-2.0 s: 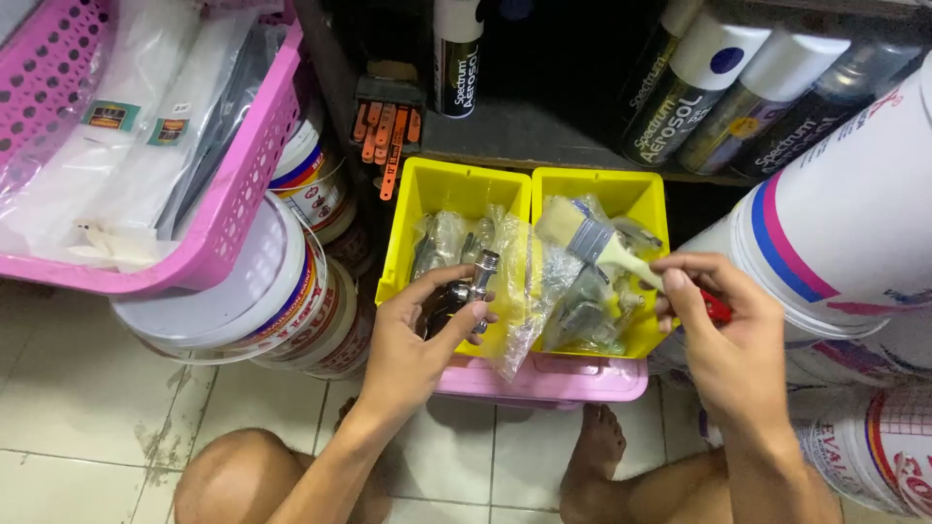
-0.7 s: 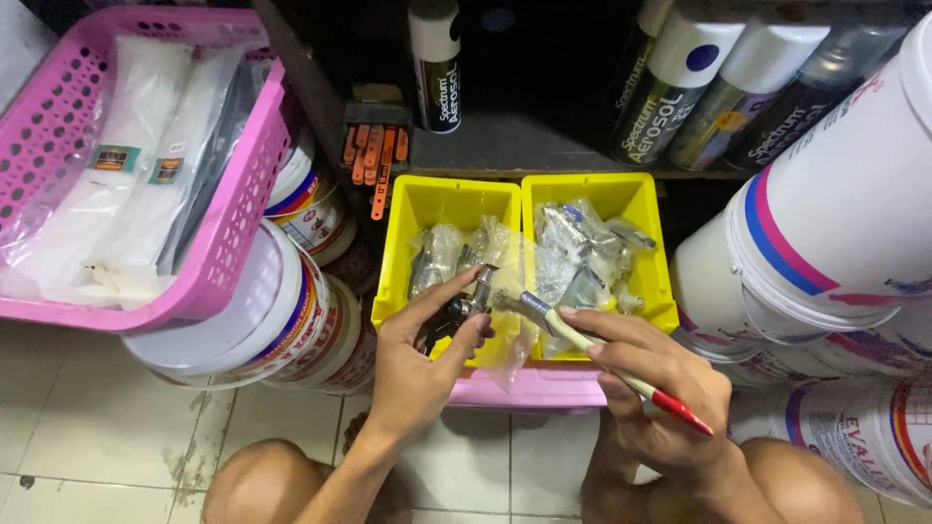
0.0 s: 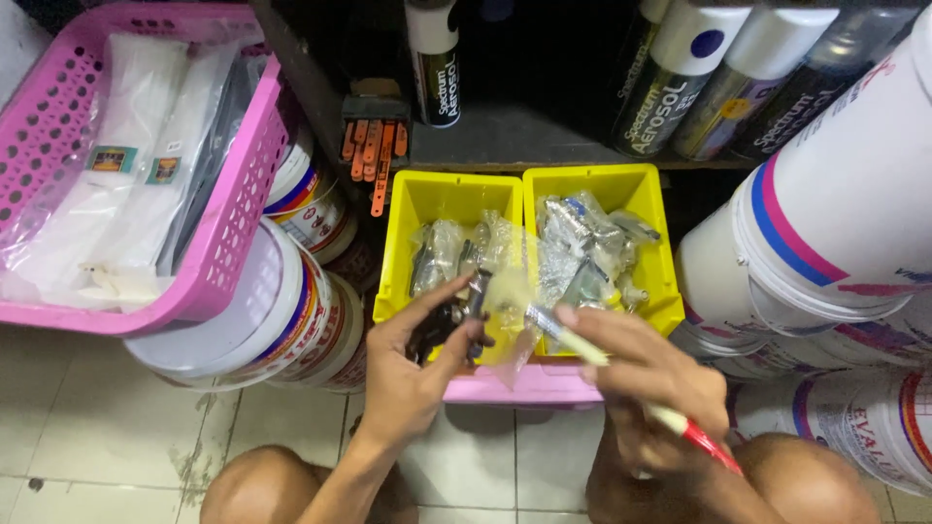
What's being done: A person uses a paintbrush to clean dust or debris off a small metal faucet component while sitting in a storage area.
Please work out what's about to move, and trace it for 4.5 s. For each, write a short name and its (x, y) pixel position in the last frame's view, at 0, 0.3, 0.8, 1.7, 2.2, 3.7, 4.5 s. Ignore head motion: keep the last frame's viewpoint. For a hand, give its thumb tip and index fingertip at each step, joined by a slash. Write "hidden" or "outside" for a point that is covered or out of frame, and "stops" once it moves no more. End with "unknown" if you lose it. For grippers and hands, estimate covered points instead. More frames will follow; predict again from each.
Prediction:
cream paintbrush with red handle tip: (604, 364) (605, 364) (602, 360) (586, 402) (582, 361) (590, 343) (589, 365)
chrome faucet with black lever: (457, 313) (462, 309) (463, 311) (465, 318) (472, 297) (479, 295) (482, 306)
left hand: (480, 333)/(469, 270) (486, 332)/(471, 270) (482, 333)/(474, 281) (492, 350)/(482, 281) (493, 319)/(484, 262) (467, 312)/(471, 280) (494, 331)/(486, 282)
right hand: (592, 377)/(589, 378) (590, 387)/(591, 384) (582, 376)/(586, 374) (571, 439)/(563, 425) (565, 379)/(560, 362) (569, 344)/(564, 338) (585, 379)/(570, 375)

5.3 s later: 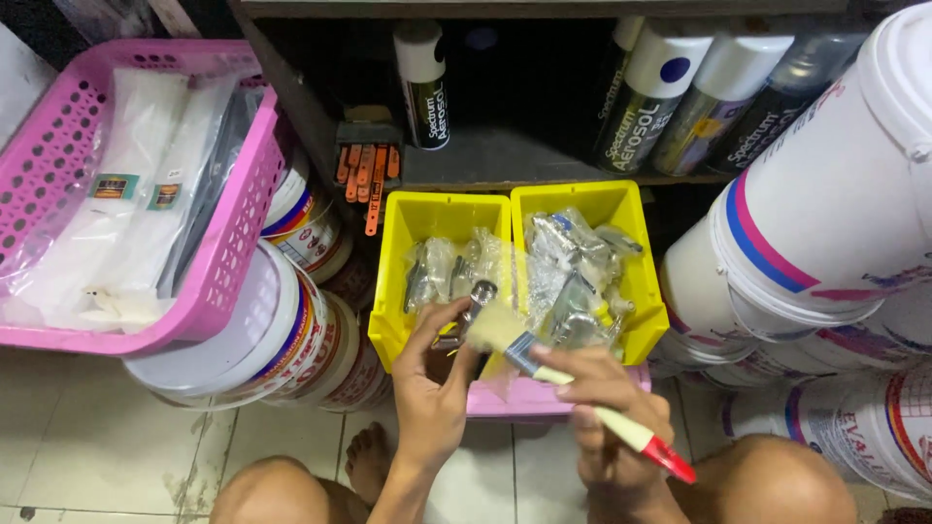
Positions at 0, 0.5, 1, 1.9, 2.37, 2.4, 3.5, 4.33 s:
cream paintbrush with red handle tip: (571, 387) (586, 358) (575, 372) (587, 354) (583, 378) (580, 374) (573, 369) (568, 382)
left hand: (482, 346)/(476, 304) (476, 338)/(467, 296) (492, 345)/(482, 297) (489, 346)/(472, 303) (479, 345)/(468, 304) (479, 346)/(469, 304) (469, 339)/(460, 315) (476, 342)/(468, 312)
right hand: (572, 407)/(556, 402) (582, 369)/(570, 364) (563, 380)/(559, 383) (579, 363)/(567, 357) (581, 384)/(569, 381) (574, 388)/(564, 385) (560, 377)/(552, 369) (566, 395)/(552, 386)

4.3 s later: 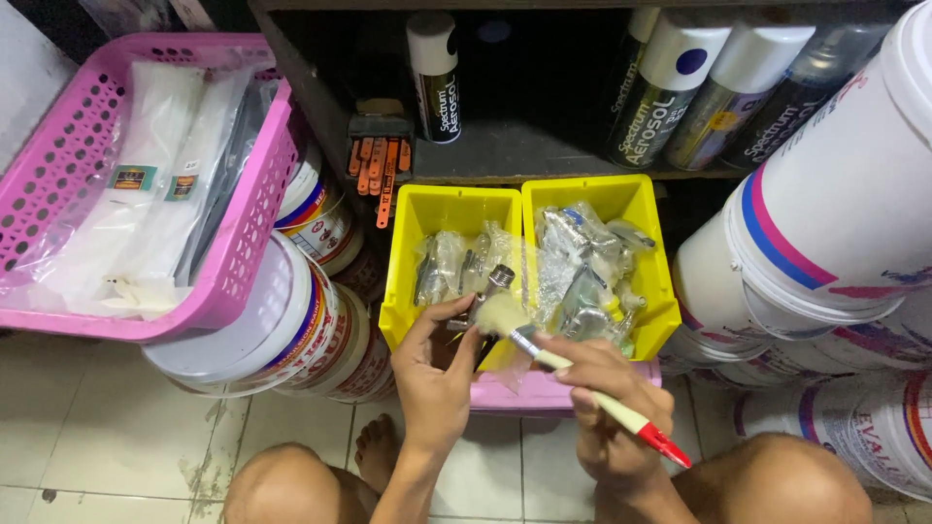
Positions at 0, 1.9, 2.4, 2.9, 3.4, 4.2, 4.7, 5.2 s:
cream paintbrush with red handle tip: (577, 374) hidden (644, 364) (687, 373) (639, 392) (620, 372) (634, 349) (657, 347)
chrome faucet with black lever: (479, 306) (657, 278) (520, 304) (517, 325) (523, 325) (508, 311) (508, 317) (521, 321)
left hand: (484, 333)/(477, 304) (651, 296)/(655, 259) (535, 336)/(518, 294) (522, 363)/(522, 321) (527, 363)/(529, 317) (511, 349)/(509, 302) (512, 343)/(517, 299) (505, 339)/(523, 304)
right hand: (574, 387)/(561, 378) (855, 212)/(899, 172) (621, 360)/(633, 355) (697, 418)/(686, 390) (643, 406)/(628, 392) (620, 380)/(609, 373) (633, 366)/(624, 354) (647, 357)/(641, 347)

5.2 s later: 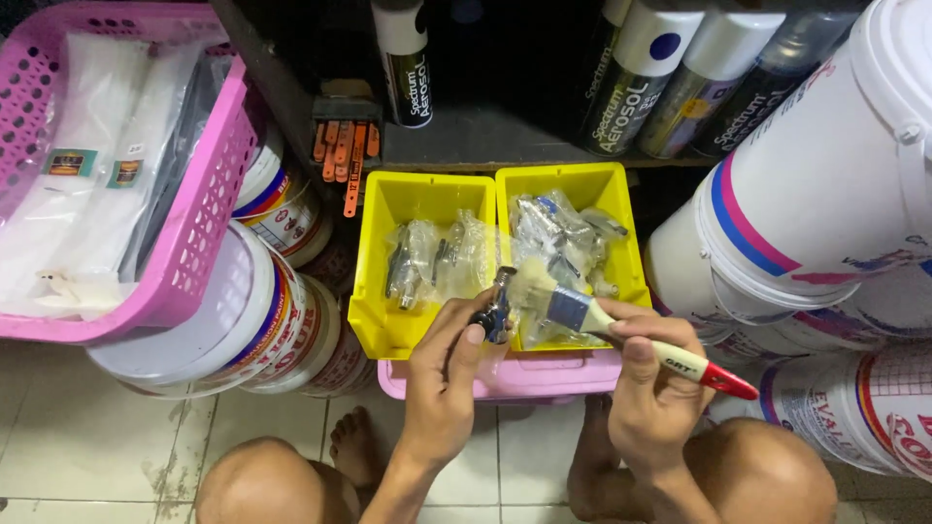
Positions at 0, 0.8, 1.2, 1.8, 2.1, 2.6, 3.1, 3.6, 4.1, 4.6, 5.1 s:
cream paintbrush with red handle tip: (629, 333) (615, 334) (609, 340) (599, 341) (596, 340) (610, 337) (615, 346) (602, 351) (616, 353) (618, 351) (596, 361)
chrome faucet with black lever: (494, 310) (474, 323) (479, 322) (474, 316) (473, 319) (481, 319) (483, 327) (479, 330) (487, 345) (491, 357) (474, 332)
left hand: (477, 329)/(496, 293) (492, 330)/(490, 309) (489, 329)/(488, 311) (496, 330)/(472, 292) (499, 335)/(478, 297) (491, 338)/(483, 296) (504, 355)/(492, 312) (503, 354)/(491, 311) (500, 370)/(492, 331) (499, 379)/(518, 331) (480, 360)/(478, 292)
right hand: (619, 344)/(613, 334) (615, 344)/(603, 334) (605, 349)/(594, 342) (601, 345)/(589, 337) (605, 342)/(592, 336) (610, 343)/(601, 336) (621, 356)/(611, 346) (617, 364)/(601, 354) (629, 362)/(617, 352) (637, 358)/(619, 348) (610, 373)/(596, 364)

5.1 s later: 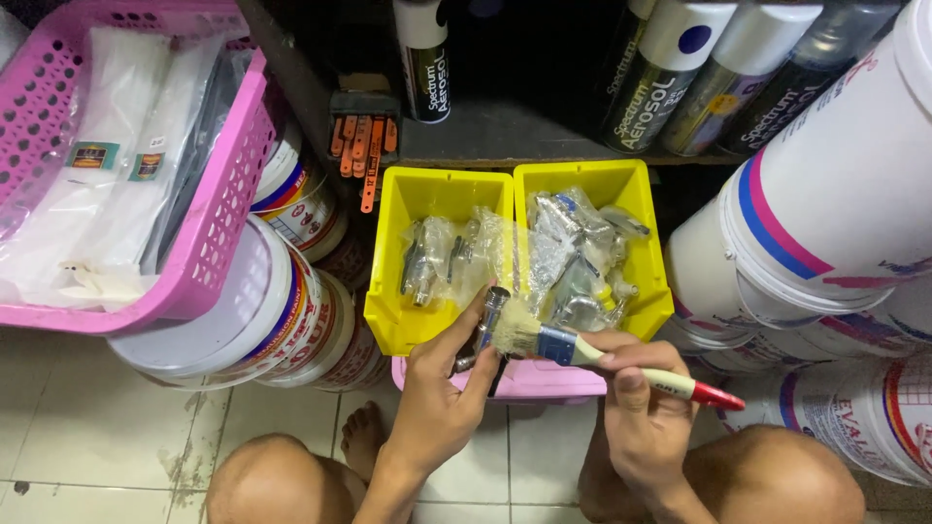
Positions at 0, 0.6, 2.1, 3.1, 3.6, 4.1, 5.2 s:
cream paintbrush with red handle tip: (612, 362) (618, 349) (608, 357) (554, 413) (583, 378) (585, 396) (560, 411)
chrome faucet with black lever: (486, 330) (493, 329) (493, 318) (477, 323) (466, 324) (471, 329) (461, 330)
left hand: (492, 359)/(491, 289) (501, 356)/(496, 286) (515, 358)/(486, 290) (511, 357)/(455, 283) (491, 361)/(434, 277) (492, 372)/(438, 285) (482, 373)/(442, 293)
right hand: (626, 375)/(611, 366) (638, 356)/(619, 345) (628, 369)/(608, 357) (542, 425)/(533, 414) (564, 410)/(562, 396) (578, 415)/(568, 407) (553, 443)/(550, 428)

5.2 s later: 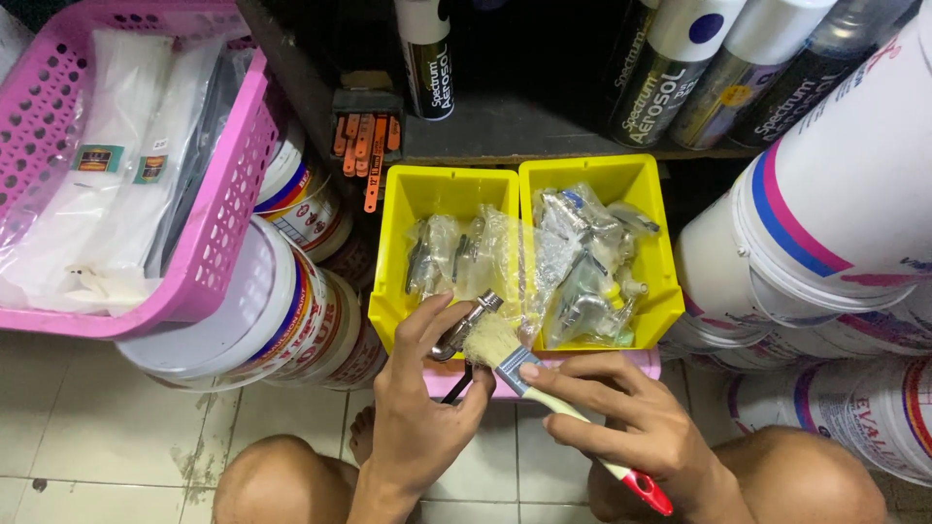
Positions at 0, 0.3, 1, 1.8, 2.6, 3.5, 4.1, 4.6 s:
cream paintbrush with red handle tip: (565, 412) (554, 411) (571, 372) (567, 395) (604, 391) (578, 424) (555, 432) (601, 423)
chrome faucet with black lever: (463, 330) (458, 333) (462, 323) (463, 307) (492, 321) (476, 351) stops
left hand: (485, 373)/(443, 293) (476, 372)/(441, 295) (483, 363)/(457, 299) (448, 330)/(461, 279) (477, 344)/(491, 296) (491, 377)/(494, 316) (483, 397)/(495, 324) (485, 385)/(484, 333)
right hand: (557, 445)/(555, 430) (547, 442)/(546, 431) (586, 381)/(569, 387) (565, 406)/(553, 408) (597, 399)/(586, 399) (562, 452)/(565, 442) (542, 472)/(552, 452) (590, 451)/(582, 442)

